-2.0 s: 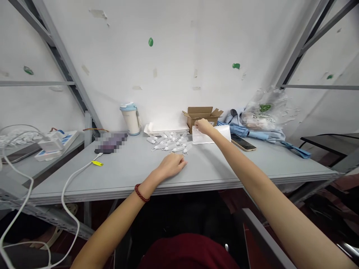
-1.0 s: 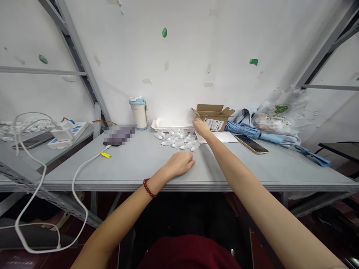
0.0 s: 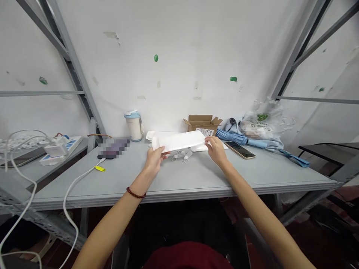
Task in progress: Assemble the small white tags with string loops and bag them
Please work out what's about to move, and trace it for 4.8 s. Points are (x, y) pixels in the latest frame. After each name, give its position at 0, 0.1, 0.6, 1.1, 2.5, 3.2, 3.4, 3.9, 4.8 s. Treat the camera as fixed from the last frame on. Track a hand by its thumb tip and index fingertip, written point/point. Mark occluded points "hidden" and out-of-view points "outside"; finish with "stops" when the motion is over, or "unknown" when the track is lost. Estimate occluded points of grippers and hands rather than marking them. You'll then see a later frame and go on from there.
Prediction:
white bubble mailer: (178, 141) (183, 143) (196, 149) (195, 151) (207, 152) (205, 153) (204, 153) (205, 153) (215, 152)
small white tag with string loop: hidden hidden hidden hidden (168, 144) (175, 143) (176, 144) hidden hidden
left hand: (166, 146)/(164, 144) (172, 148)/(171, 145) (174, 145)/(175, 149) (177, 148)/(174, 153) (169, 142)/(167, 144) (176, 143)/(175, 143) (177, 143)/(174, 144) (182, 147)/(181, 152) (181, 155)/(180, 158)
right hand: (206, 143)/(203, 142) (201, 148)/(198, 140) (189, 158)/(192, 139) (191, 155)/(187, 143) (197, 151)/(201, 142) (194, 151)/(196, 143) (192, 151)/(194, 142) (192, 152)/(194, 144) (200, 146)/(204, 138)

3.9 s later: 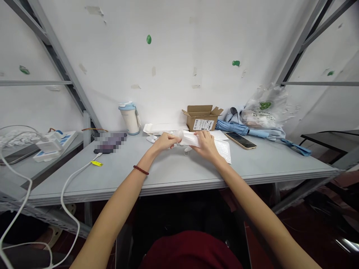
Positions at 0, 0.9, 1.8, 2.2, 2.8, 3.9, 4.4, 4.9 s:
white bubble mailer: (205, 145) (214, 144) (206, 144) (207, 144) (209, 144) (207, 147) (204, 146) (196, 135)
small white tag with string loop: (188, 149) (187, 149) (180, 138) hidden hidden hidden hidden hidden
small white tag with string loop: hidden hidden hidden (170, 147) (171, 148) (181, 139) hidden hidden
left hand: (181, 140)/(180, 145) (180, 148)/(179, 151) (182, 140)/(182, 142) (177, 133)/(177, 135) (166, 150)/(166, 151) (181, 139)/(182, 137) (183, 143)/(179, 144) (186, 132)/(183, 132)
right hand: (191, 144)/(193, 136) (200, 138)/(204, 130) (190, 143)/(192, 136) (193, 140)/(195, 134) (196, 140)/(198, 133) (190, 146)/(191, 138) (188, 144)/(189, 138) (187, 136)/(184, 127)

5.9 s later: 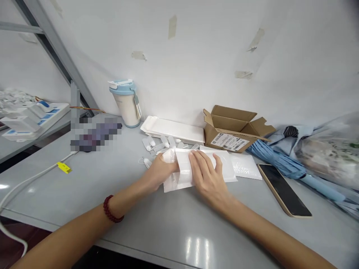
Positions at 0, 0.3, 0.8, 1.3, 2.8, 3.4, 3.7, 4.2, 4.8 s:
white bubble mailer: (199, 167) (187, 169) (195, 174) (222, 185) (249, 201) (248, 206) (248, 212) stops
left hand: (187, 166)/(188, 159) (184, 167)/(184, 161) (185, 166)/(186, 167) (177, 152)/(175, 166) (202, 210)/(209, 198) (206, 210)/(207, 202) (186, 149)/(189, 154) (155, 137)/(161, 137) (152, 136)/(159, 126)
right hand: (198, 169)/(189, 156) (191, 177)/(185, 160) (203, 173)/(195, 160) (206, 173)/(196, 166) (209, 171)/(209, 174) (207, 169)/(210, 169) (205, 156)/(207, 158) (209, 158)/(209, 161) (209, 159)/(209, 162)

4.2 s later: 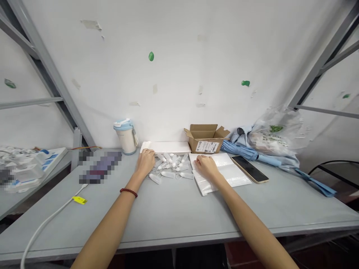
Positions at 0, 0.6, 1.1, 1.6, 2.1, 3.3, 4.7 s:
white bubble mailer: (165, 147) (165, 148) (169, 147) (180, 146) (200, 156) (204, 167) (208, 166)
small white tag with string loop: (168, 175) (168, 175) (168, 175) (168, 175) hidden hidden (173, 158)
left hand: (153, 156)/(157, 155) (151, 155)/(154, 147) (155, 154)/(162, 144) (164, 156)/(172, 143) (178, 161)/(181, 157) (180, 165)/(177, 168) (172, 156)/(168, 156)
right hand: (197, 161)/(198, 163) (197, 161)/(198, 163) (196, 159)/(194, 149) (196, 159)/(194, 149) (201, 160)/(193, 150) (186, 174)/(185, 153) (192, 166)/(191, 156)

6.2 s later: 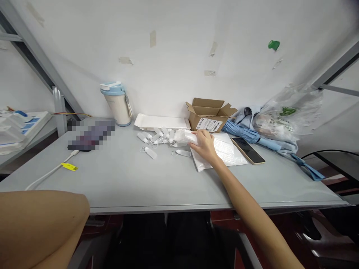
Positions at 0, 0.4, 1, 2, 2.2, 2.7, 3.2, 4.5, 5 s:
small white tag with string loop: hidden hidden hidden (165, 136) (167, 138) (173, 141) (174, 143) hidden hidden
small white tag with string loop: (183, 152) (183, 152) (183, 152) (183, 152) (183, 152) (183, 152) (183, 152) (184, 155) (171, 136)
right hand: (191, 142)/(191, 134) (191, 142)/(191, 134) (191, 141)/(192, 133) (192, 141)/(192, 133) (191, 142)/(191, 134) (186, 146)/(185, 138) (186, 150)/(186, 138) (193, 138)/(197, 129) (190, 142)/(192, 133)

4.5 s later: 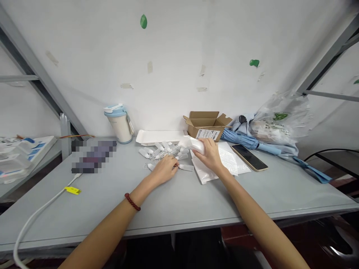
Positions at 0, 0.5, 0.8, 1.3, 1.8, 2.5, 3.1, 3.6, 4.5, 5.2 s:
white bubble mailer: (211, 153) (207, 155) (204, 156) (205, 156) (203, 156) (194, 157) (192, 152) (194, 152) (201, 151) (216, 151)
small white tag with string loop: (186, 167) (172, 150) (175, 153) (177, 154) hidden hidden hidden hidden hidden hidden
left hand: (176, 167)/(179, 169) (167, 151)/(170, 151) (173, 153)/(177, 152) (176, 154)/(174, 153) (175, 153)/(175, 154) (177, 154)/(173, 158) (174, 149)/(173, 156) (172, 147)/(172, 154) (178, 155)/(182, 151) (189, 156)/(188, 159)
right hand: (194, 149)/(196, 140) (191, 154)/(192, 145) (187, 159)/(187, 149) (187, 160)/(187, 149) (187, 159)/(188, 148) (182, 163)/(178, 150) (190, 159)/(180, 146) (192, 156)/(183, 151) (195, 155)/(184, 153) (190, 149)/(191, 144)

